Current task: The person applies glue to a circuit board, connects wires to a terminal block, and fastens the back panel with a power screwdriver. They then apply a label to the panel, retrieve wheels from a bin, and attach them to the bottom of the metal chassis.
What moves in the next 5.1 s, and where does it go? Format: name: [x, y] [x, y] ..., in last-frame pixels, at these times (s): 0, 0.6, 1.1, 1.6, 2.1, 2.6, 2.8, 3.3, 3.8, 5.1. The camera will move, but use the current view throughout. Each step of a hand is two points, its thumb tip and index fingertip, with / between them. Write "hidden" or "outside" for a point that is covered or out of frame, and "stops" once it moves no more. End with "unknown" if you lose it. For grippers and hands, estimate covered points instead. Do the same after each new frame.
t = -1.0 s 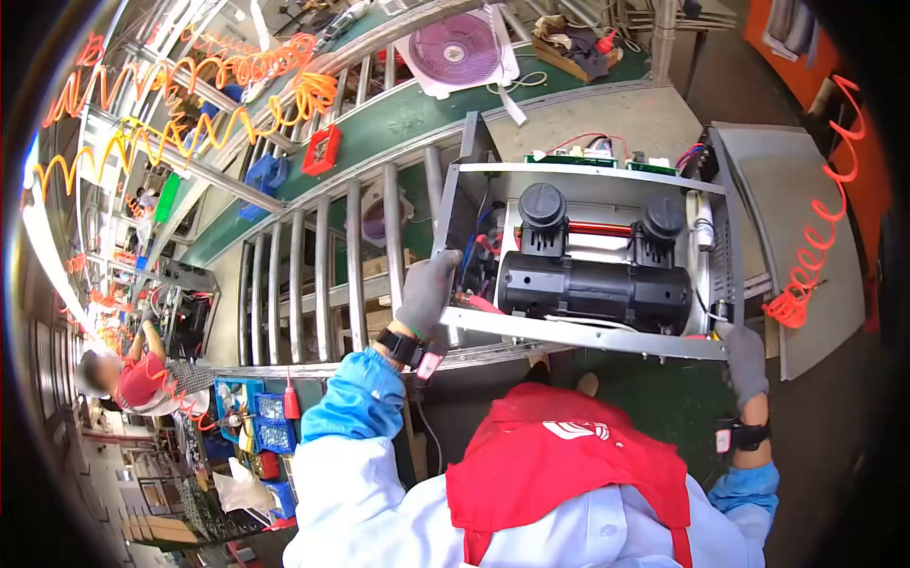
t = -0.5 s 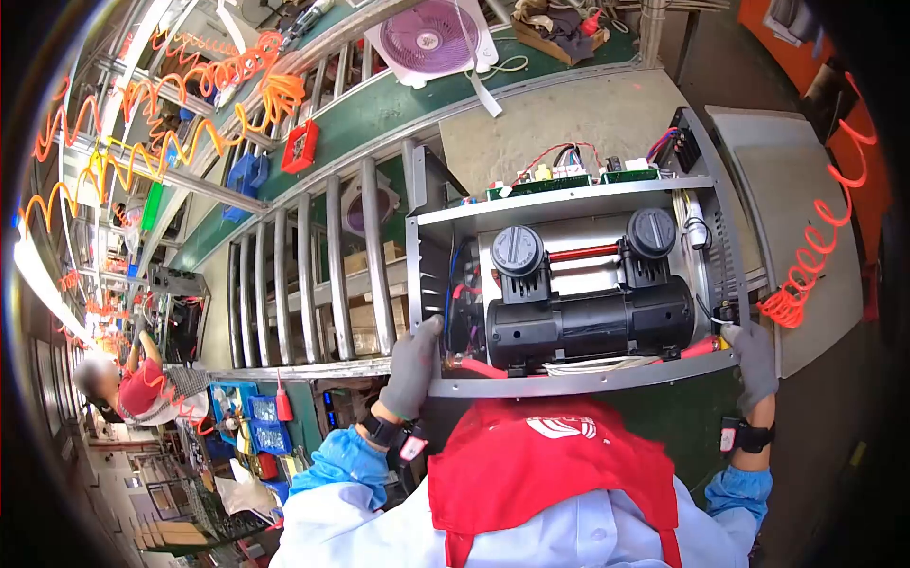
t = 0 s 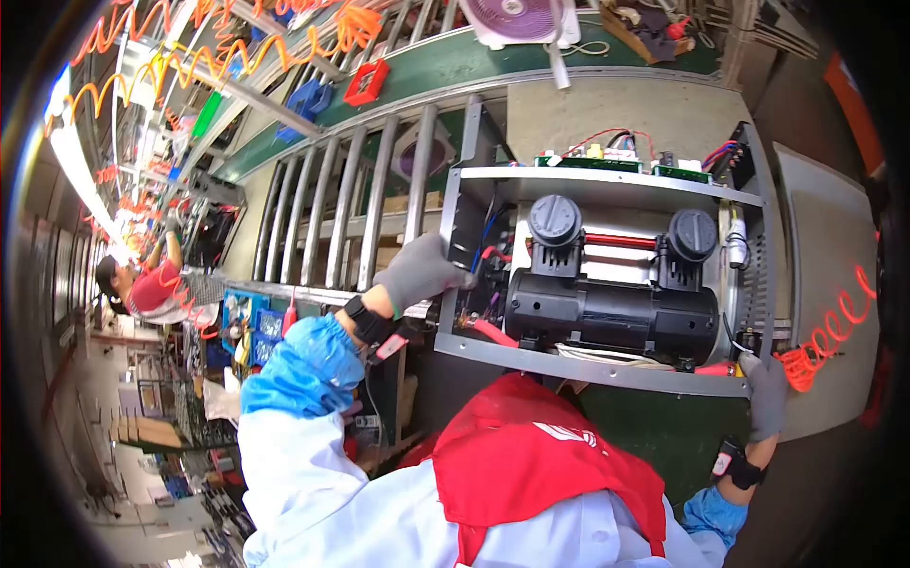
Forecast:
gray metal chassis with black compressor: [609, 267] [488, 422] stops
left hand: [471, 281]/[457, 271] [378, 351]/[397, 351] outside [550, 556]/[556, 552] outside outside outside outside [417, 556]/[422, 554] [418, 552]/[420, 552]
right hand: [750, 357]/[744, 362] [691, 350]/[712, 324] [442, 465]/[446, 455] [387, 443]/[387, 441] [412, 559]/[415, 551] [356, 552]/[357, 546] [361, 545]/[360, 540] [382, 522]/[374, 519] [384, 516]/[382, 516] [375, 553]/[371, 550]

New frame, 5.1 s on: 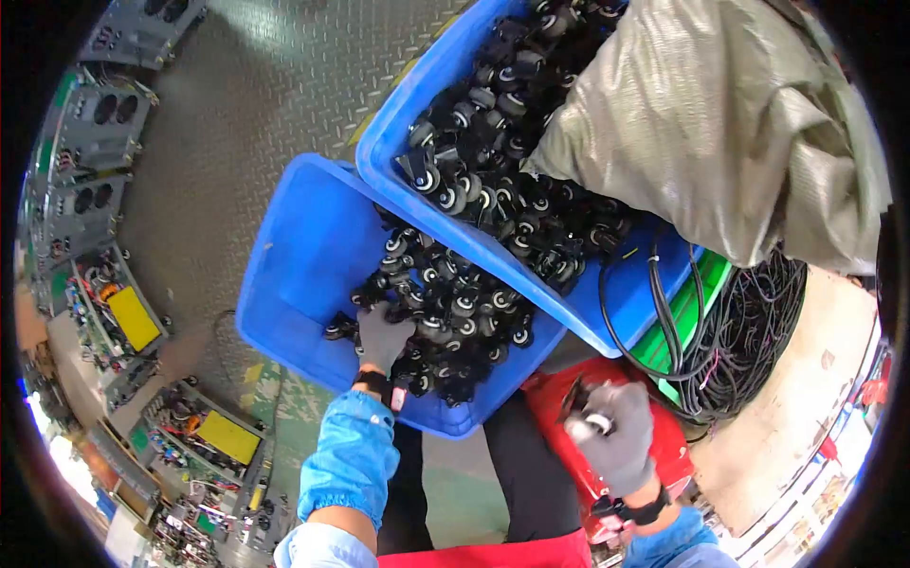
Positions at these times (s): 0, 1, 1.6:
handful of black caster wheels: [590, 415] outside outside
handful of black caster wheels: [381, 301] outside outside
left hand: [410, 323]/[400, 310] outside outside
right hand: [572, 423]/[594, 407] outside outside

